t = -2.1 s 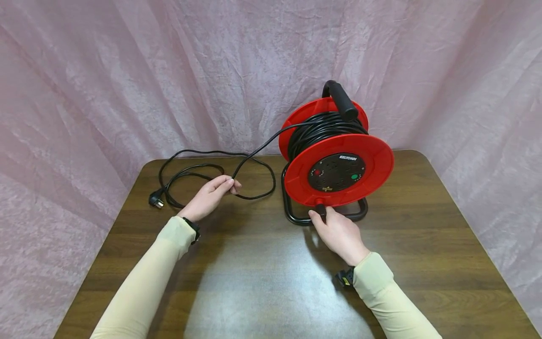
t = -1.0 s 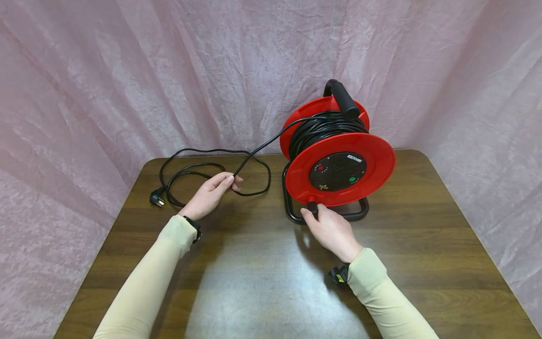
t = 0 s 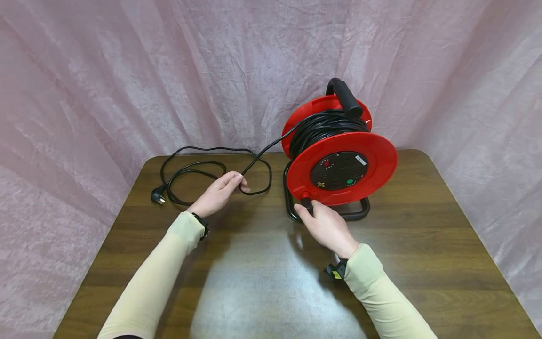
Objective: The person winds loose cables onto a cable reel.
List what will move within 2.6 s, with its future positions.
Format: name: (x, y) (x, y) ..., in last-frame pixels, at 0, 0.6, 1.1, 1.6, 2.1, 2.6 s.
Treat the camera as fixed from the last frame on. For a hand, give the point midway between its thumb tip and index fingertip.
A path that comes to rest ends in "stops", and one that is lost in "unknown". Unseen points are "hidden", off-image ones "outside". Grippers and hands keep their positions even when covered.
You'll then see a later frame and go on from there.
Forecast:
right hand: (301, 212) (296, 208) (294, 206) (292, 202) (290, 198) unknown

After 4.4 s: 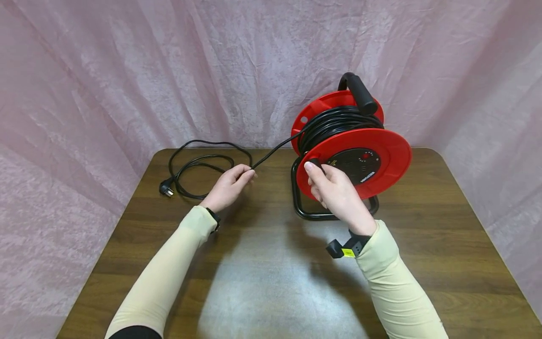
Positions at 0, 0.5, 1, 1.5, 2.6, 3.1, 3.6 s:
black power cable with plug: (252, 168) (252, 169) (252, 166) (248, 156) (258, 167) (261, 167) hidden
left hand: (253, 175) (253, 174) (253, 171) (249, 161) (258, 171) (261, 171) unknown
right hand: (305, 175) (311, 170) (320, 165) (323, 164) (340, 158) (348, 154) unknown

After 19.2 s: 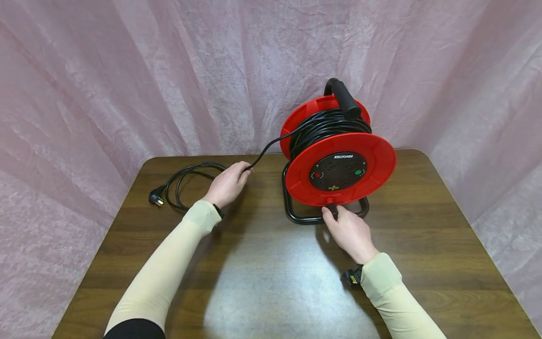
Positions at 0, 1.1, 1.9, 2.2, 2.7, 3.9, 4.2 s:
left hand: (251, 171) (252, 170) (252, 163) (253, 160) (258, 165) (254, 174) unknown
right hand: (326, 215) (318, 216) (314, 215) (312, 215) (307, 215) (297, 210) unknown

